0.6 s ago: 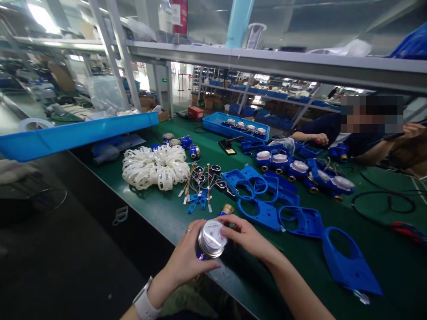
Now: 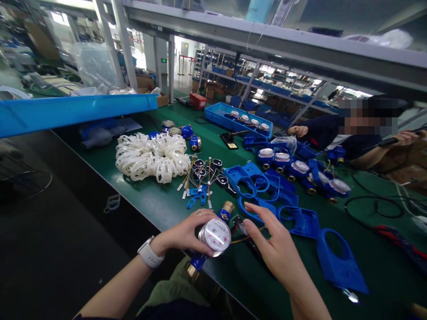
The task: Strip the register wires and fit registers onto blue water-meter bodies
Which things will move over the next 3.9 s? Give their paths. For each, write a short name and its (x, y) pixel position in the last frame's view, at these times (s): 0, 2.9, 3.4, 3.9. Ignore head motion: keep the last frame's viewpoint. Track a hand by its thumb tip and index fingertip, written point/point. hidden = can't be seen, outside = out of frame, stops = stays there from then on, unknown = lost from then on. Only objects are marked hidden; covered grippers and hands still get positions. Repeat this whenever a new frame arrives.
blue water meter with brass ends and dial: (213, 237) outside hidden hidden
left hand: (213, 260)/(222, 225) (211, 257)/(216, 230) (190, 202)/(189, 191) (184, 189)/(185, 182)

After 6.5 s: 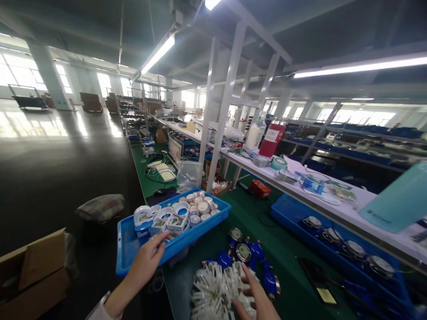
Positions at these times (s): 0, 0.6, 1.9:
left hand: (164, 243)/(170, 234) (199, 215)/(205, 204) (254, 257)/(261, 241)
right hand: (236, 292)/(240, 261) (201, 216)/(208, 200) outside

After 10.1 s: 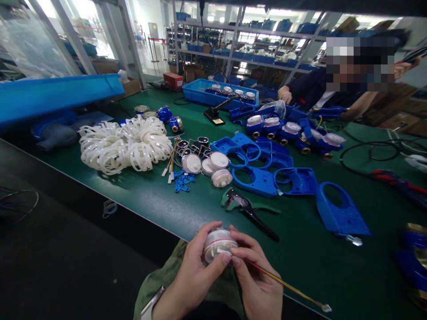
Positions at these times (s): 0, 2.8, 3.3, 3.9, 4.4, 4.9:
green and black wire stripper: (245, 207) (324, 232) (293, 211) (250, 207) stops
round white meter register: (220, 247) (227, 228) (224, 227) (257, 244) (322, 224) (318, 225)
round white meter register: (222, 178) (222, 178) (222, 178) (222, 178) (220, 177) (215, 223)
yellow-red wire with white connectors: (279, 281) (245, 263) (247, 266) hidden hidden (345, 264)
left hand: (227, 253)/(219, 227) (226, 243)/(234, 216) (224, 240)/(231, 217) (244, 249)/(266, 239) (218, 179)/(212, 170) (213, 211)/(215, 211)
right hand: (233, 255)/(231, 257) (278, 235)/(279, 250) (271, 225)/(272, 231) (263, 249)/(259, 224) (322, 223)/(323, 214) (219, 238)/(219, 215)

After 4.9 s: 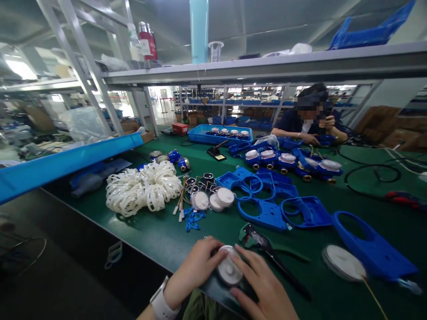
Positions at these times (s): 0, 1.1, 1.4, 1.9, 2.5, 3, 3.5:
round white meter register: (229, 266) (226, 264) (224, 255) (232, 270) (232, 285) (231, 288) (235, 293)
yellow-red wire with white connectors: hidden (192, 206) (271, 261) (281, 264) outside outside (298, 316)
left hand: (225, 251)/(228, 252) (188, 224)/(188, 224) (220, 264)/(225, 268) (237, 292)/(229, 251) (238, 312)/(231, 270) (232, 308)/(235, 285) (235, 293)/(240, 280)
right hand: (235, 285)/(232, 256) (233, 274)/(227, 258) (223, 261)/(217, 258) (250, 267)/(253, 267) (246, 299)/(251, 300) (244, 301)/(241, 276) (247, 300)/(241, 278)

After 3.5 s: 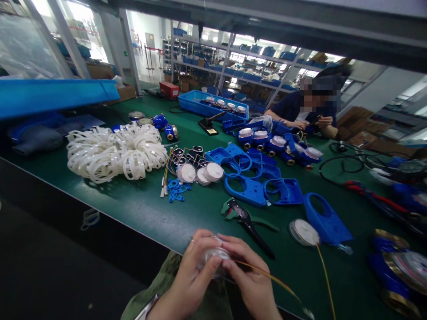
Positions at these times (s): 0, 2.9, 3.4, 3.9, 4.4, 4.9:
round white meter register: (216, 259) (282, 218) stops
round white meter register: (187, 173) (187, 173) (186, 173) (219, 236) stops
yellow-red wire with white connectors: (270, 276) hidden (302, 246) stops
yellow-red wire with white connectors: hidden hidden hidden (164, 174) (164, 175) (188, 188)
left hand: (215, 258)/(221, 248) (262, 239)/(261, 210) (184, 182)/(177, 164) (214, 250)/(218, 212) (160, 194)/(157, 192) (179, 215)/(179, 216)

